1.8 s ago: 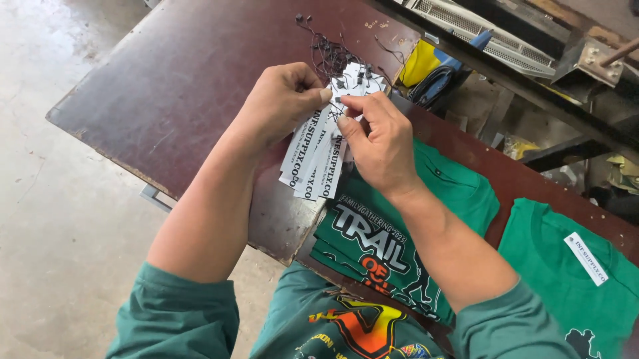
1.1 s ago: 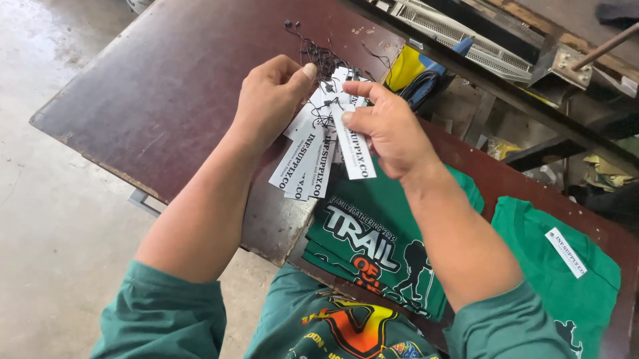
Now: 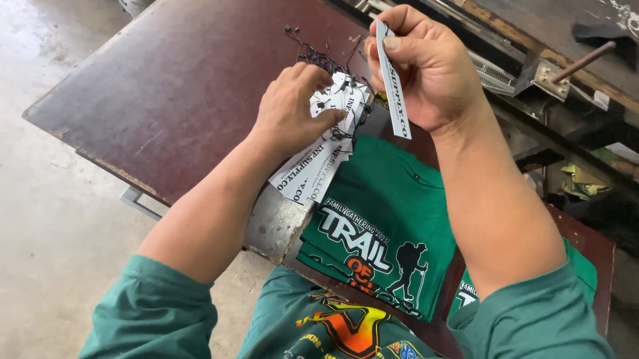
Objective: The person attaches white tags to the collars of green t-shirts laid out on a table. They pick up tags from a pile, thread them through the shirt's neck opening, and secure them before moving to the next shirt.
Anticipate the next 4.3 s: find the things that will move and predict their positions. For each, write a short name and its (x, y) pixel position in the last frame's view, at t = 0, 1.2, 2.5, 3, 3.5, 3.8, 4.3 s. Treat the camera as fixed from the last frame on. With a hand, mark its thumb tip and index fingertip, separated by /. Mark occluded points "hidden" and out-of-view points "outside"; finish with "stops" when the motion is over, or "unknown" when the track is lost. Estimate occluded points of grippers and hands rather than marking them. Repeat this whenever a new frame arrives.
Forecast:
white hang tag with black string: (393, 82) (423, 255) (425, 255) (427, 251) (403, 227) (400, 226) (404, 230)
left hand: (342, 113)/(330, 88) (404, 218)/(406, 201) (440, 210)/(434, 202) (434, 181)/(438, 183) (421, 179)/(418, 178) (420, 175)/(416, 176) (425, 180)/(421, 180)
right hand: (385, 42)/(379, 30) (428, 236)/(428, 218) (441, 207)/(436, 210) (456, 203)/(457, 198) (438, 192)/(438, 189) (430, 189)/(437, 196) (441, 184)/(443, 188)

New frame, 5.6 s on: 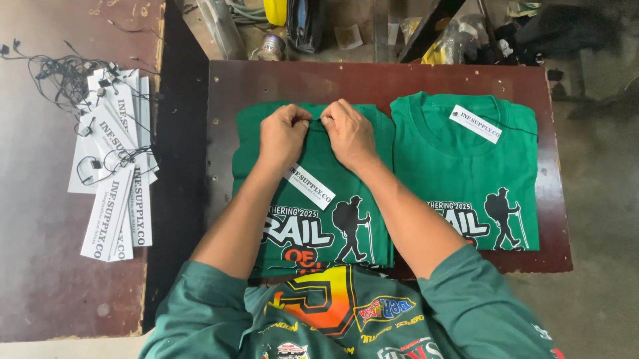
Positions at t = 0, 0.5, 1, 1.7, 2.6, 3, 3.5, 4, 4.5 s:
right hand: (323, 119)/(328, 122) (324, 119)/(329, 122) (324, 117)/(329, 122) (328, 133)/(330, 121) (324, 121)/(329, 120) stops

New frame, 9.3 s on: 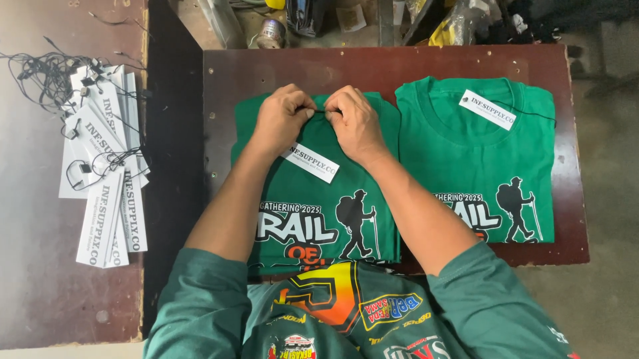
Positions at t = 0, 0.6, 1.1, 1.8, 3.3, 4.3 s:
white hang tag with black string: (312, 162) (309, 163) (305, 160) (307, 163) (316, 149) (312, 139)
left hand: (312, 112)/(310, 110) (314, 110)/(312, 108) (305, 95)/(310, 93) (310, 111)/(305, 110) (314, 113)/(295, 95) (375, 256)/(371, 202)
right hand: (326, 111)/(332, 114) (325, 112)/(331, 112) (325, 112)/(331, 113) (324, 112)/(331, 113) (385, 92)/(385, 94) (428, 130)/(427, 133)

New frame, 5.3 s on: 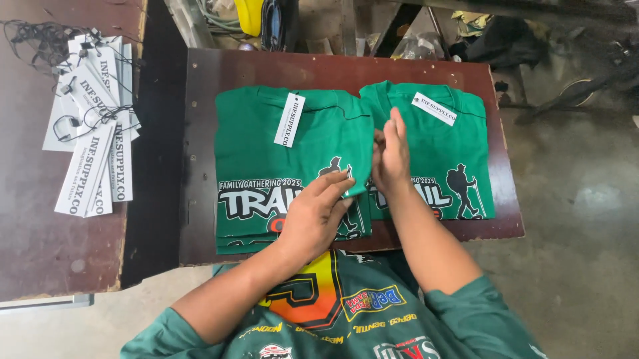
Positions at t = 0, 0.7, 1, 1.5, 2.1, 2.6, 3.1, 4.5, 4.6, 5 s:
white hang tag with black string: (290, 120) (290, 120) (290, 120) (290, 120) (290, 120) (290, 120) (291, 120) (432, 123) stops
folded green printed t-shirt: (294, 162) (296, 161) (296, 162) (293, 162) (296, 161) (294, 156) (304, 149) (435, 148) stops
left hand: (348, 196)/(354, 180) (299, 92)/(299, 84) (303, 86)/(300, 82) (307, 106)/(302, 97) (295, 76)/(288, 69) (298, 229)/(307, 204) (288, 201)/(298, 185) (436, 164)/(409, 122) (437, 162)/(410, 121) (386, 173)/(371, 126)
right hand: (394, 126)/(394, 113) (351, 141)/(359, 114) (349, 142)/(356, 115) (351, 141)/(357, 115) (352, 139)/(357, 115) (343, 142)/(360, 108) (356, 127)/(369, 90) (458, 121)/(469, 101) (459, 120)/(471, 100) (464, 119)/(480, 95)

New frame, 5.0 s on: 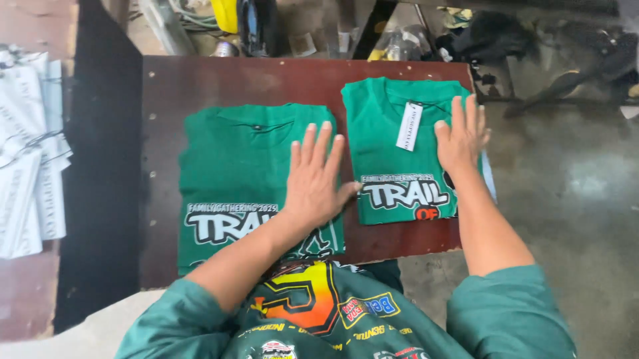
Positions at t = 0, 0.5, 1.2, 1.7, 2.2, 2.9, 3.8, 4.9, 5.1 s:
white hang tag with black string: hidden hidden hidden outside outside outside outside (219, 159) (219, 159)
left hand: (355, 187)/(337, 138) (85, 191)/(28, 163) outside outside outside outside outside outside (214, 166)/(205, 157)
right hand: (439, 124)/(456, 100) (221, 150)/(210, 128) (33, 154)/(13, 137) outside outside outside outside (259, 173)/(261, 158) (268, 192)/(260, 171)

